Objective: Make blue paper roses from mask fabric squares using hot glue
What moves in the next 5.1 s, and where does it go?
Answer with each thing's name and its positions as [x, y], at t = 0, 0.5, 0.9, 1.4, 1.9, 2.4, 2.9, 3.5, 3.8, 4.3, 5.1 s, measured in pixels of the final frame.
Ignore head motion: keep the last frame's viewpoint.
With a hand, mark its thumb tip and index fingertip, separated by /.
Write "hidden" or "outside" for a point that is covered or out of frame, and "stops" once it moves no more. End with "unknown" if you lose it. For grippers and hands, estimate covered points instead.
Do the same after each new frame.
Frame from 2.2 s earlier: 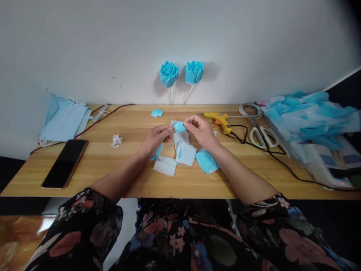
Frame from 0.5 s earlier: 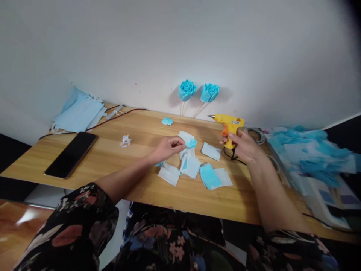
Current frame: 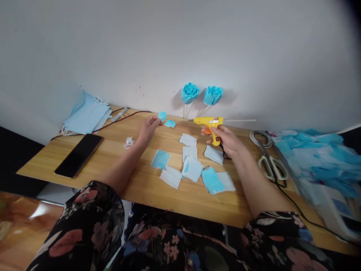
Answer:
yellow hot glue gun: [212, 123] [210, 131] [202, 134] [191, 135] [189, 135] [189, 137] [188, 137] [189, 136] [189, 136] [189, 135] [185, 144]
folded blue fabric petal: [162, 116] [172, 118] [168, 127] [168, 126] [169, 126] [170, 129] stops
left hand: [161, 119]/[160, 121] [169, 122]/[169, 123] [166, 130]/[165, 131] [165, 130]/[164, 132] [167, 131]/[165, 132] [168, 133]/[166, 134] stops
right hand: [209, 128]/[206, 127] [207, 135]/[204, 133] [200, 136]/[196, 138] [190, 137]/[189, 144] [189, 138]/[189, 146] [188, 140]/[190, 148] [188, 141]/[190, 149] [188, 140]/[192, 150] [189, 140]/[192, 149] [189, 139]/[191, 149] [186, 148]/[186, 134]

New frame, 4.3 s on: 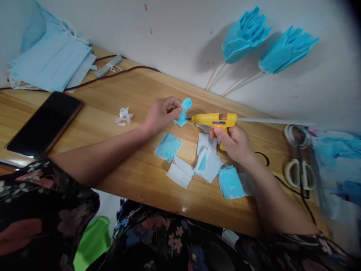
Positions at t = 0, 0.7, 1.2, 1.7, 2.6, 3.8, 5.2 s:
yellow hot glue gun: [218, 121] [207, 131] [270, 110] [269, 129] stops
folded blue fabric petal: [186, 104] [185, 105] [185, 100] [189, 106] [194, 124] [186, 125] [184, 127]
left hand: [182, 110]/[179, 112] [179, 112]/[178, 112] [181, 106]/[177, 109] [184, 111]/[182, 113] [175, 115]/[188, 98] [180, 119]/[192, 107] [180, 122]/[193, 102]
right hand: [214, 126]/[210, 138] [203, 136]/[206, 115] [279, 106]/[267, 118] [255, 114]/[247, 119] [196, 120]/[199, 114] [189, 120]/[189, 117] [190, 125]/[182, 128]

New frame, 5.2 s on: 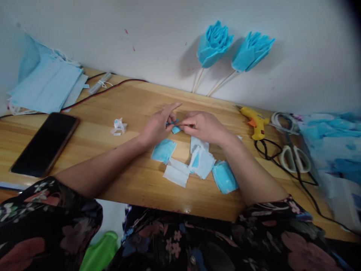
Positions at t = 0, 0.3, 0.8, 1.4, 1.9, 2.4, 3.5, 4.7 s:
folded blue fabric petal: [176, 129] [174, 128] [173, 128] [175, 129] [175, 128] [178, 118] [173, 113] [173, 116]
folded blue fabric petal: [174, 123] [172, 121] [169, 121] [172, 122] [171, 121] [172, 114] [175, 102] [175, 103]
left hand: [172, 125]/[181, 105] [171, 118]/[174, 99] [166, 114]/[171, 102] [166, 122]/[173, 111] [166, 121]/[172, 114] [160, 111]/[162, 105] [170, 107]/[166, 92] [171, 110]/[167, 112]
right hand: [182, 127]/[175, 131] [182, 128]/[177, 133] [180, 126]/[176, 131] [182, 126]/[174, 127] [181, 125]/[173, 127] [184, 116]/[179, 116] [187, 103]/[184, 96] [179, 115]/[176, 97]

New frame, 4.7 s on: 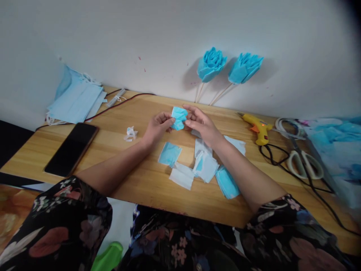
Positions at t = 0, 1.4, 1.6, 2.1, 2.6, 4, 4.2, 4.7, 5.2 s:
folded blue fabric petal: [178, 123] [182, 125] [182, 125] [185, 128] [181, 132] [184, 132] [184, 133] [182, 134] [182, 137]
folded blue fabric petal: [179, 113] [180, 116] [180, 115] [183, 117] [181, 122] [181, 122] [182, 123] [181, 123] [183, 128]
left hand: [176, 119]/[173, 121] [180, 123]/[176, 129] [181, 122]/[175, 128] [183, 124]/[177, 131] [180, 118]/[175, 127] [184, 125]/[175, 128] [185, 126]/[176, 129] [179, 118]/[175, 131] [183, 122]/[177, 129]
right hand: [183, 122]/[181, 107] [180, 125]/[179, 114] [182, 124]/[179, 116] [185, 116]/[183, 111] [184, 117]/[180, 120] [183, 117]/[189, 128] [187, 115]/[186, 123] [184, 117]/[186, 125] [184, 117]/[185, 128]

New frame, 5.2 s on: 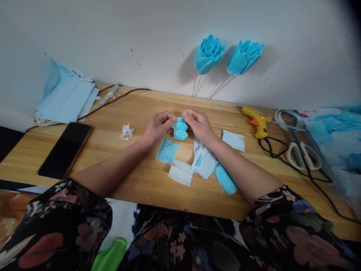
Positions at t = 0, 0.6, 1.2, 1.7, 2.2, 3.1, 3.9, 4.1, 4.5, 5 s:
folded blue fabric petal: [180, 133] [179, 130] [182, 129] [178, 121] [181, 120] [179, 118] [180, 119] [177, 115] stops
folded blue fabric petal: [180, 123] [179, 118] [179, 117] [174, 111] [178, 111] [173, 108] [174, 110] [170, 106] stops
left hand: [180, 117]/[175, 125] [178, 113]/[173, 122] [182, 119]/[173, 124] [176, 111]/[169, 120] [173, 110]/[173, 123] [176, 117]/[171, 123] [178, 118]/[172, 124] [174, 115]/[168, 122] [175, 115]/[171, 123] [178, 119]/[172, 123]

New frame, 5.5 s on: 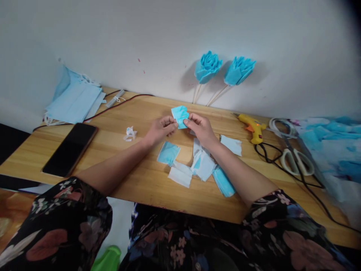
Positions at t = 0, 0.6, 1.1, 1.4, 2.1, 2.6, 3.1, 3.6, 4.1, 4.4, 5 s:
folded blue fabric petal: [182, 122] [181, 127] [182, 130] [182, 129] [180, 131] [182, 129] [180, 129] [178, 128] [179, 125] [178, 121] [178, 126]
folded blue fabric petal: [179, 112] [178, 117] [181, 120] [182, 118] [181, 122] [181, 119] [179, 121] [177, 122] [177, 115] [175, 112] [174, 117]
left hand: [179, 126]/[175, 127] [179, 121]/[172, 127] [181, 124]/[174, 129] [181, 123]/[175, 128] [178, 123]/[174, 128] [177, 120]/[174, 129] [179, 123]/[174, 128] [178, 122]/[176, 126] [178, 119]/[173, 127] [175, 115]/[171, 124] [167, 112]/[168, 115]
right hand: [182, 120]/[189, 126] [184, 117]/[182, 121] [181, 121]/[180, 120] [182, 121]/[181, 117] [181, 123]/[179, 121] [184, 118]/[181, 116] [184, 120]/[179, 118] [185, 124]/[178, 126] [183, 118]/[180, 108] [184, 117]/[182, 107] [183, 125]/[180, 113]

